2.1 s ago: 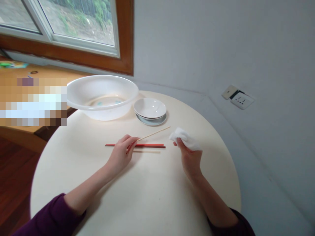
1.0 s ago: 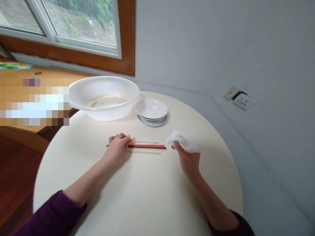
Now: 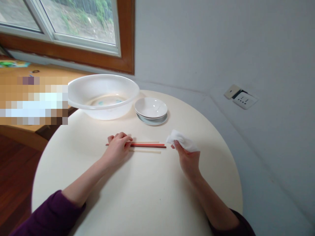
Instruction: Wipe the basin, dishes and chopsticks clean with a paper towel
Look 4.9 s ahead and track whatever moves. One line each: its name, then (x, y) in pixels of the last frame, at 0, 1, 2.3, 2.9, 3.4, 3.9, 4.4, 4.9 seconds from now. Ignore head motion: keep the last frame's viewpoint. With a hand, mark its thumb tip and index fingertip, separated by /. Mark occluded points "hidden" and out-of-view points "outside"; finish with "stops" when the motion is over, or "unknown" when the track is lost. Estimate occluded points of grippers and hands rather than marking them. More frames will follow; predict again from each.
white paper towel: (181, 140) (141, 146) (107, 139) (109, 140) (110, 141) (116, 143) (115, 154) (114, 165)
bunch of red, orange and pale chopsticks: (138, 146) (138, 146) (133, 145) (134, 144) (136, 144) (140, 144) (154, 142) (155, 142)
left hand: (130, 141)/(133, 144) (136, 146)/(136, 145) (107, 133)/(103, 134) (106, 128)/(109, 131) (108, 128)/(110, 131) (111, 137)/(112, 133) (120, 140)/(124, 136) (126, 148)/(132, 139)
right hand: (174, 140)/(173, 139) (159, 157)/(152, 153) (141, 146)/(137, 140) (141, 146)/(139, 145) (141, 147)/(141, 144) (143, 148)/(142, 144) (158, 145)/(156, 142) (159, 145)/(157, 142)

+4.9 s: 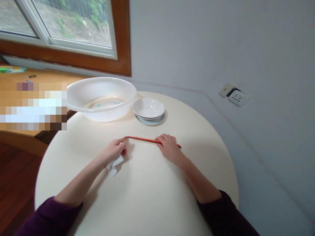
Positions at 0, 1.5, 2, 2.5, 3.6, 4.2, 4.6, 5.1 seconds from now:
bunch of red, orange and pale chopsticks: (154, 141) (159, 142) (159, 143) (160, 143) (186, 139) (190, 140) (193, 146) (195, 145)
left hand: (126, 148)/(131, 140) (130, 150)/(134, 141) stops
right hand: (158, 144)/(155, 141) (157, 144)/(154, 142) (156, 143)/(154, 143) (157, 143)/(155, 143) (183, 138)/(181, 138) (189, 138)/(189, 137) (191, 138)/(192, 137) (195, 137)/(198, 139)

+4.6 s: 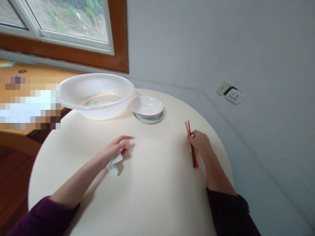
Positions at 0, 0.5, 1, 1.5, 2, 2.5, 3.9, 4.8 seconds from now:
bunch of red, orange and pale chopsticks: (191, 144) (193, 143) (187, 140) (176, 134) (171, 132) (183, 133) (188, 136) (189, 136)
right hand: (189, 136)/(190, 135) (193, 135)/(196, 137) (196, 135)/(195, 135) (186, 136)/(180, 130) (177, 136)/(167, 130) (187, 135)/(181, 132) (195, 136)/(188, 130) (194, 136)/(189, 130)

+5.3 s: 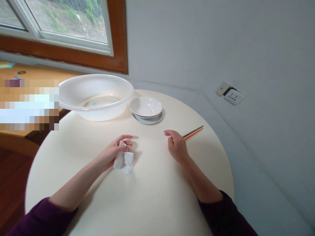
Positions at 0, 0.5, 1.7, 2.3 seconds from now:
white paper towel: (124, 159) (127, 159) (161, 156) (191, 163)
left hand: (131, 149)/(132, 138) (136, 148)/(133, 138) (135, 146)/(134, 141) (134, 144)/(132, 146)
right hand: (171, 138)/(164, 132) (132, 158)/(134, 160) (164, 152)/(164, 147) (188, 156)/(192, 157)

